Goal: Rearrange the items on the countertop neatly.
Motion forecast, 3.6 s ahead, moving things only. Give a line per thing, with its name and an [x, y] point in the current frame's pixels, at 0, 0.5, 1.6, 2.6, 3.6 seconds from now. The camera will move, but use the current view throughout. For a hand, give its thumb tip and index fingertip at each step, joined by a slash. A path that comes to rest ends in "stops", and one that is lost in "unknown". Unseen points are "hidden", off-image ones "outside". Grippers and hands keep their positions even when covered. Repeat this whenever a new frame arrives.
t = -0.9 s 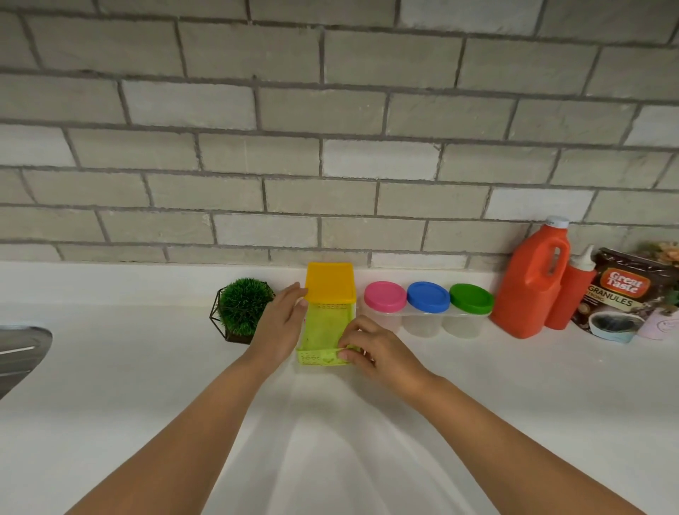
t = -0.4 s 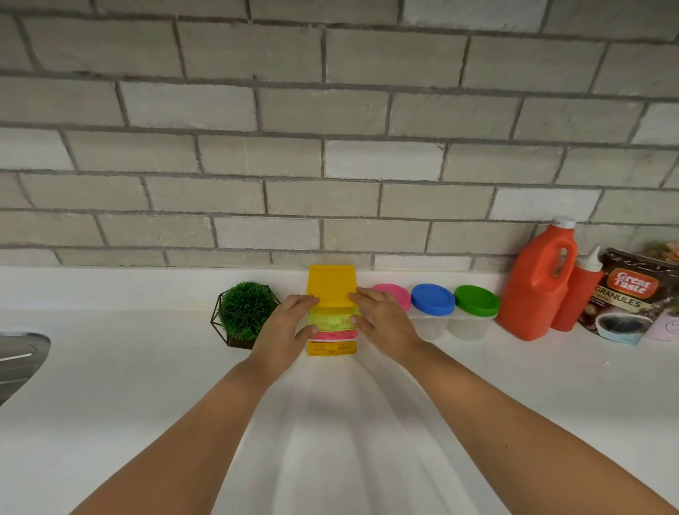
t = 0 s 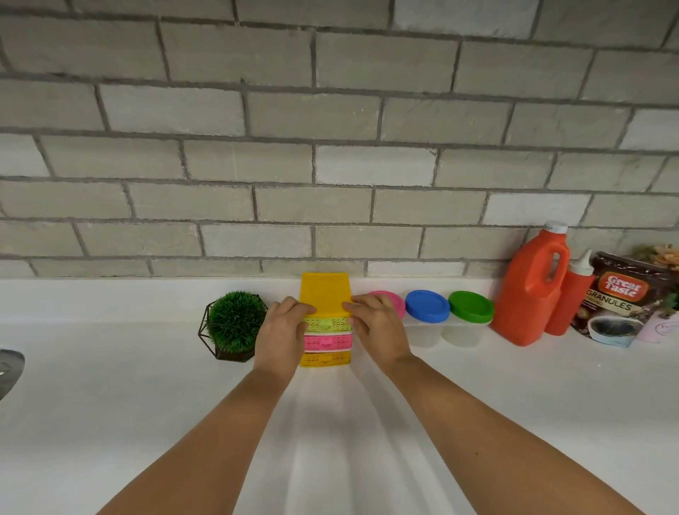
left hand: [298, 325]/[310, 311] [306, 324]/[312, 309] outside outside outside
right hand: [351, 316]/[345, 299] [346, 321]/[343, 296] outside outside outside

